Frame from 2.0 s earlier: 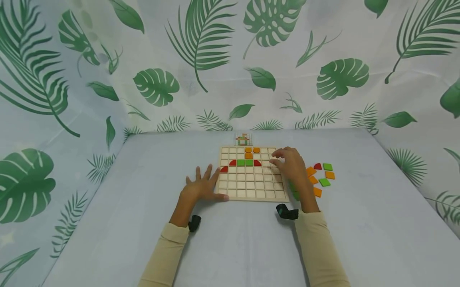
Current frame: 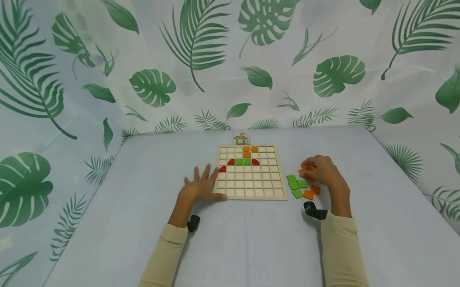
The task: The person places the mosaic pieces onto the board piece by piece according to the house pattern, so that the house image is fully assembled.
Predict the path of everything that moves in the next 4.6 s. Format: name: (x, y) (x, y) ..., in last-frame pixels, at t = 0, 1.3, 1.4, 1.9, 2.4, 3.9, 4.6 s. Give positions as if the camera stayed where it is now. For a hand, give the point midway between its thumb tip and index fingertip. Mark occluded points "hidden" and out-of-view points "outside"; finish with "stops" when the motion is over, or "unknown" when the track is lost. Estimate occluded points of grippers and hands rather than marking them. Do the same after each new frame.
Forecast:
orange square tile: (303, 171) (301, 168) (300, 168) (297, 167) (288, 164) (243, 167) (232, 168)
right hand: (308, 171) (309, 169) (308, 169) (305, 168) (296, 165) (250, 167) (239, 168)

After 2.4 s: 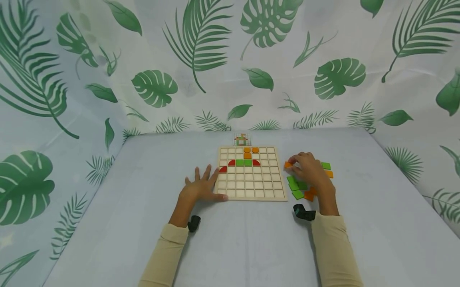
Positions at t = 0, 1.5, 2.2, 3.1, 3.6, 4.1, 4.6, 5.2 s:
orange square tile: (288, 165) (243, 168) (232, 169) stops
right hand: (297, 166) (251, 168) (239, 169) (238, 170) (239, 169) (248, 167) (265, 164) (298, 163)

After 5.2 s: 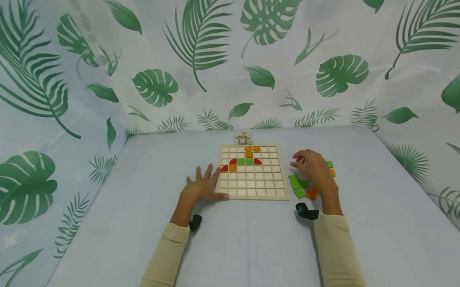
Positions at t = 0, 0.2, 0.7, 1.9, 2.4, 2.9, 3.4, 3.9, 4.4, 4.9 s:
orange square tile: (316, 171) (316, 171) (316, 171) (315, 170) (312, 169) (308, 167) (303, 167) (281, 166) (266, 166) (252, 167)
right hand: (300, 161) (309, 164) (321, 171) (322, 172) (320, 171) (316, 169) (310, 168) (288, 166) (273, 166) (259, 167)

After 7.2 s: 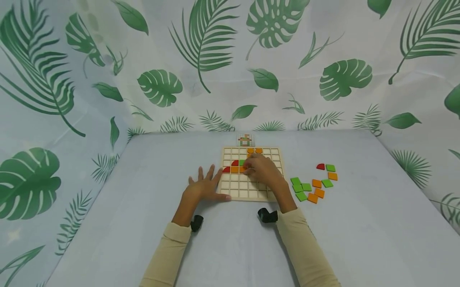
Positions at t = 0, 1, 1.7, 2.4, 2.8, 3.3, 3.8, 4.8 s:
orange square tile: (333, 176) (333, 176) hidden hidden (333, 174) (332, 175) (331, 175) (310, 163)
right hand: (251, 171) (279, 163) (307, 164) (333, 173) (336, 175) (340, 176) (339, 178) (317, 166)

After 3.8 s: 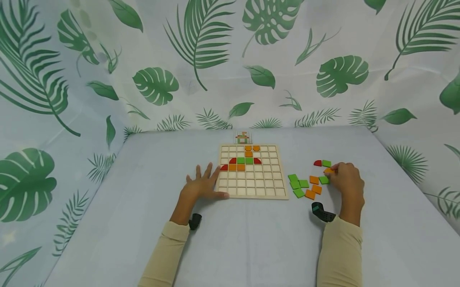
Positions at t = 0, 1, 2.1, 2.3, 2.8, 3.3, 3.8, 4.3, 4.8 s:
orange square tile: (328, 171) (307, 160) (265, 162) (259, 164) (251, 165) stops
right hand: (336, 174) (314, 162) (273, 163) (266, 164) (258, 166) (256, 168) (256, 168) (258, 169) (262, 167)

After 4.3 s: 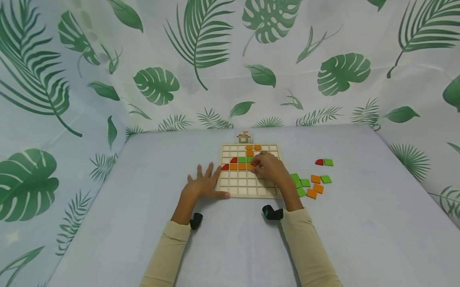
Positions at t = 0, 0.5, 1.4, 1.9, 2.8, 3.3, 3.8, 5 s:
right hand: (259, 168) (263, 167) (288, 162) (306, 164) (319, 177) (322, 179) (321, 178) (317, 174)

